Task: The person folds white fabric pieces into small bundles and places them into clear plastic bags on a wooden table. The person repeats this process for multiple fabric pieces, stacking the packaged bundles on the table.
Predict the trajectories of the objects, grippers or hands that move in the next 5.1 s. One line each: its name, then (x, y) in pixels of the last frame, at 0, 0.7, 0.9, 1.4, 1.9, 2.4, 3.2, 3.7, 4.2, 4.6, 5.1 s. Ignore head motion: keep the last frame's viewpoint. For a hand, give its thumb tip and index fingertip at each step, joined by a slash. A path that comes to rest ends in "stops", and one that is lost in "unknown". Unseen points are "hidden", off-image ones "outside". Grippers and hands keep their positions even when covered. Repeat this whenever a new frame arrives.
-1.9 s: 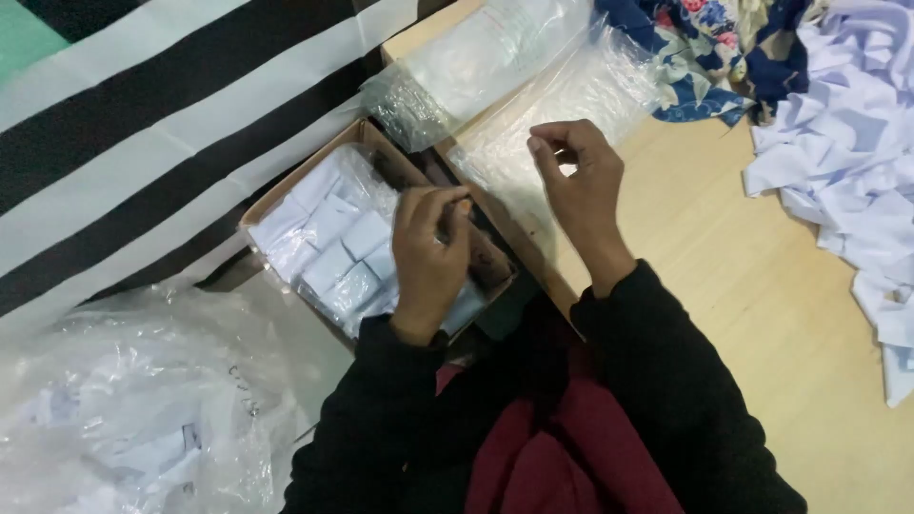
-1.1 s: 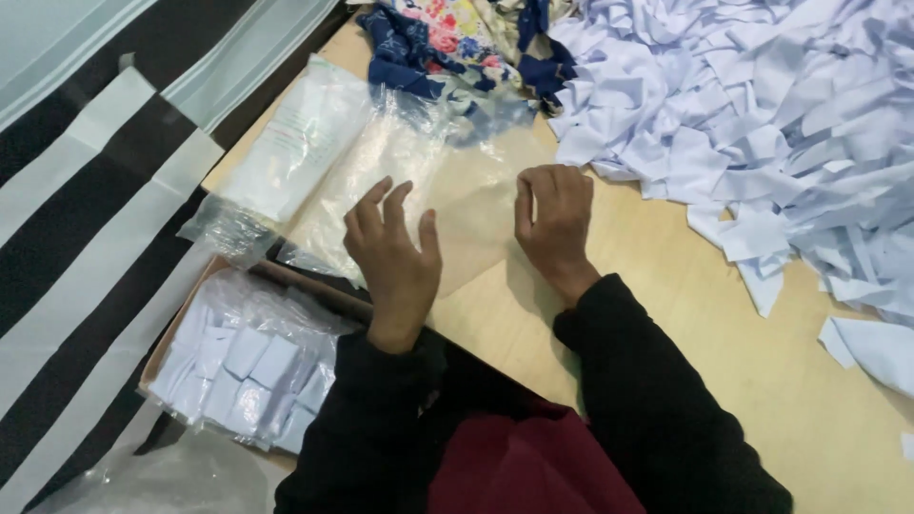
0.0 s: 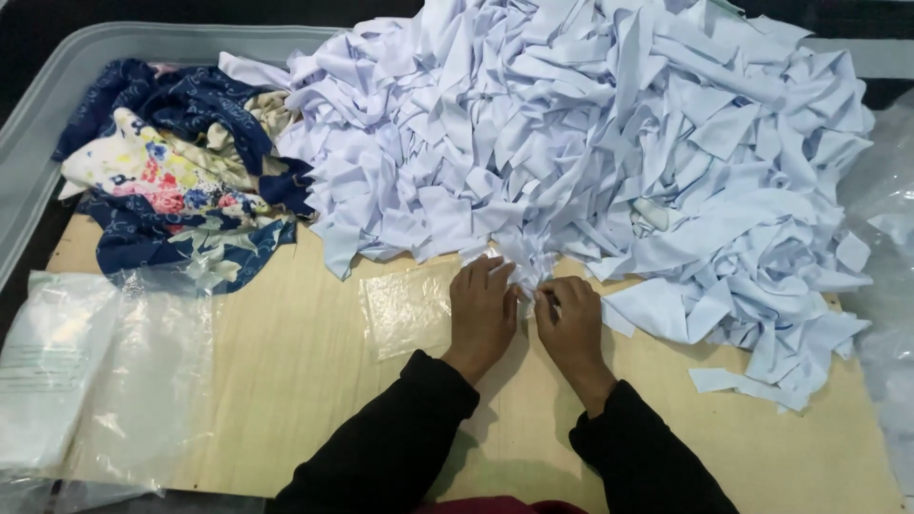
clear plastic bag: (436, 303) (441, 297) (446, 292) (453, 292) (459, 286) (461, 304) (468, 318) (468, 320) (480, 322) (472, 342) (477, 345)
left hand: (513, 290)/(511, 269) (521, 295)/(522, 292) (514, 291)/(520, 287) (527, 300)/(523, 286) (520, 298)/(521, 287) (519, 304)/(524, 288) (397, 308)/(392, 308) (390, 298)/(359, 283) (393, 309)/(390, 294) (388, 309)/(384, 303) (381, 308)/(391, 307)
right hand: (538, 293)/(539, 289) (550, 289)/(537, 279) (534, 293)/(534, 280) (537, 298)/(545, 279) (540, 301)/(523, 293) (537, 296)/(531, 290) (538, 308)/(525, 298) (545, 307)/(528, 276) (559, 309)/(543, 280) (549, 320)/(535, 295) (550, 317)/(532, 299)

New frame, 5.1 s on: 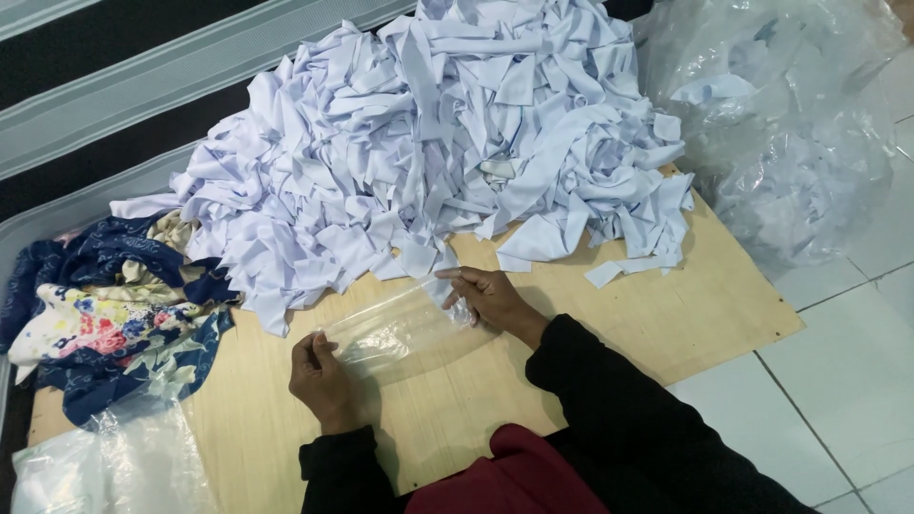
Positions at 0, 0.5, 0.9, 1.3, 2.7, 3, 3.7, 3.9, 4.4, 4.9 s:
white triangular fabric piece: (534, 240) (534, 240) (534, 240) (534, 240) (568, 251) (548, 294) (542, 318) (536, 297) (632, 253) (603, 335)
white tapered fabric strip: hidden hidden hidden hidden hidden (501, 263) (447, 336) (423, 344) (502, 211) (501, 263)
left hand: (315, 339)/(325, 335) (316, 339)/(313, 336) (305, 348)/(268, 346) (356, 196)/(342, 177) (520, 248)/(531, 234) (480, 304)/(493, 282) (370, 348)/(370, 336) (368, 317)/(373, 303) (475, 202)/(479, 175) (541, 348)/(550, 329)
right hand: (453, 282)/(436, 275) (456, 287)/(447, 266) (478, 313)/(469, 306) (558, 232)/(550, 222) (595, 234)/(597, 224) (601, 278)/(602, 272) (646, 268)/(646, 283) (640, 261)/(642, 258) (713, 265)/(708, 268) (637, 312)/(640, 321)

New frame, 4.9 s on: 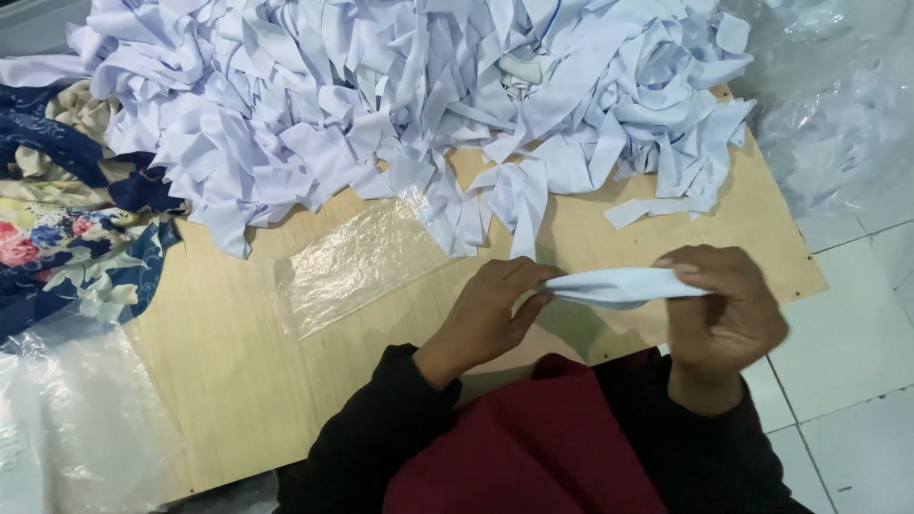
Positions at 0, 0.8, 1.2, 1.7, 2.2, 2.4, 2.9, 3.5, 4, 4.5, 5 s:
white triangular fabric piece: (621, 286) (478, 291) (470, 315) (454, 315) (442, 326) stops
white tapered fabric strip: (514, 194) (514, 194) (514, 194) (514, 194) (514, 194) (495, 185) (429, 179) (411, 226) (393, 214) (384, 195) (396, 197)
left hand: (552, 295)/(565, 276) (350, 347)/(356, 319) (334, 359)/(346, 359) (291, 355)/(296, 360) (374, 305)/(367, 291) (418, 275)/(415, 257) (421, 192)/(413, 195) (424, 202)/(414, 143) (403, 232)/(396, 192) (364, 173)/(359, 190) (364, 168)/(392, 157)
right hand: (672, 268)/(676, 280) (557, 307)/(555, 294) (620, 256)/(623, 254) (534, 280)/(533, 262) (511, 220)/(513, 206) (494, 189)/(496, 185) (446, 167)/(454, 163) (387, 195)/(392, 177) (424, 174)/(410, 152) (389, 175)/(365, 146) (397, 172)/(392, 160)

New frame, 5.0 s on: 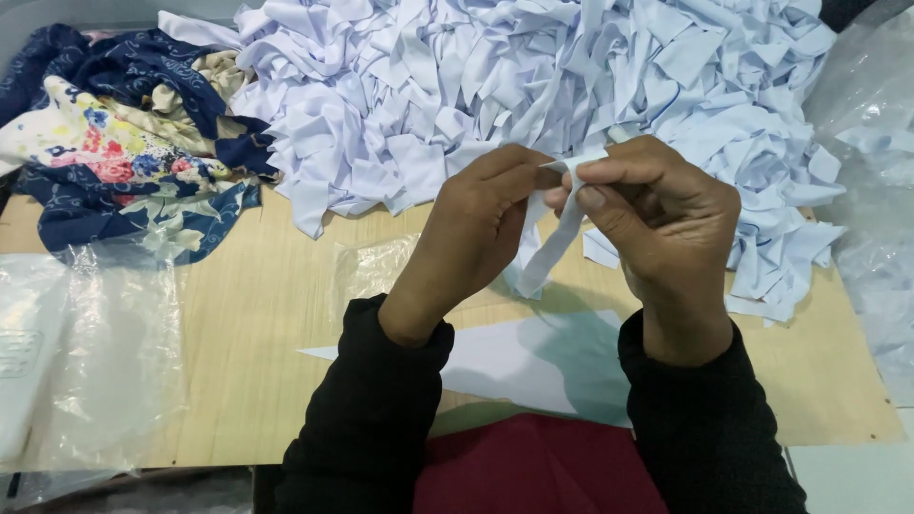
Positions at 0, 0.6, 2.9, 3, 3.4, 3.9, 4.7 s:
white triangular fabric piece: (507, 361) (507, 361) (507, 361) (507, 361) (507, 361) (507, 361) (491, 313)
white tapered fabric strip: (561, 214) (576, 209) (668, 181) (657, 209) (524, 356) (518, 363) (498, 303)
left hand: (534, 180)/(566, 177) (575, 214)/(575, 222) (457, 215)/(453, 206) (436, 249)/(434, 247) (393, 352)/(399, 352) (399, 386)/(405, 385) (465, 304)/(460, 257)
right hand: (578, 189)/(581, 176) (595, 157)/(609, 150) unknown

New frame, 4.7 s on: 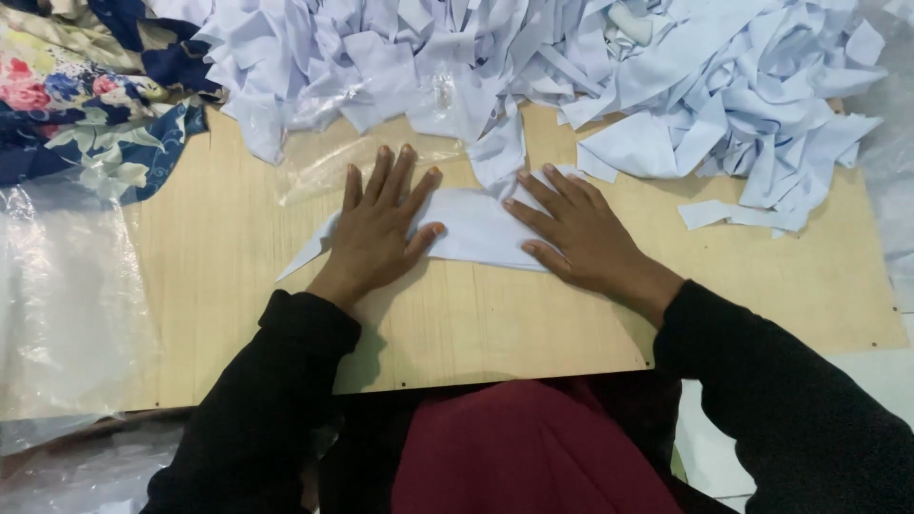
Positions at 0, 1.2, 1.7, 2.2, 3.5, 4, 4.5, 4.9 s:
white triangular fabric piece: (471, 233) (457, 173) (449, 175) (451, 176) (446, 174) (435, 180) (425, 180) (420, 178)
white tapered fabric strip: (480, 223) (476, 176) (471, 180) (472, 182) (464, 192) (459, 195) (449, 193) (446, 192)
left hand: (444, 225)/(437, 175) (401, 167)/(406, 154) (404, 168)/(404, 167) (396, 169)/(404, 168) (497, 253)/(497, 203) (436, 211)/(449, 188) (308, 189)/(319, 181) (288, 182)/(297, 169)
right hand: (526, 245)/(509, 208) (533, 132)/(536, 127) (545, 157)/(547, 160) (553, 161)/(554, 156) (554, 182)/(556, 181) (540, 201)/(535, 195) stops

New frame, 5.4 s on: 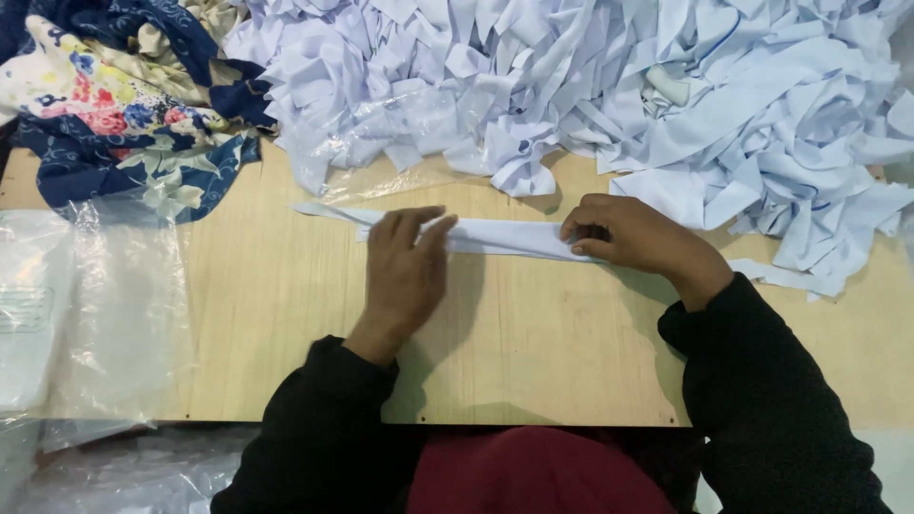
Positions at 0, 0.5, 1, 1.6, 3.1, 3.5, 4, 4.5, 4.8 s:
white triangular fabric piece: (476, 236) (482, 238) (492, 240) (517, 239) (554, 266) (554, 271) (557, 272) (551, 273) (554, 266)
white tapered fabric strip: (487, 236) (494, 238) (503, 241) (509, 236) (555, 262) (560, 266) (562, 265) (556, 268) (561, 258)
left hand: (431, 237)/(450, 222) (496, 290)/(486, 245) (503, 304)/(472, 292) (507, 300)/(481, 248) (518, 295)/(518, 284) (543, 265)/(562, 260) (543, 278)/(558, 268) (545, 277)/(547, 270) (532, 283)/(546, 267)
right hand: (573, 248)/(569, 241) (587, 194)/(581, 188) (396, 261)/(391, 219) (490, 194)/(483, 175) (580, 241)/(579, 239) (603, 227)/(589, 231) (592, 225)/(585, 217) (572, 241)/(572, 235) (526, 317)/(538, 299)

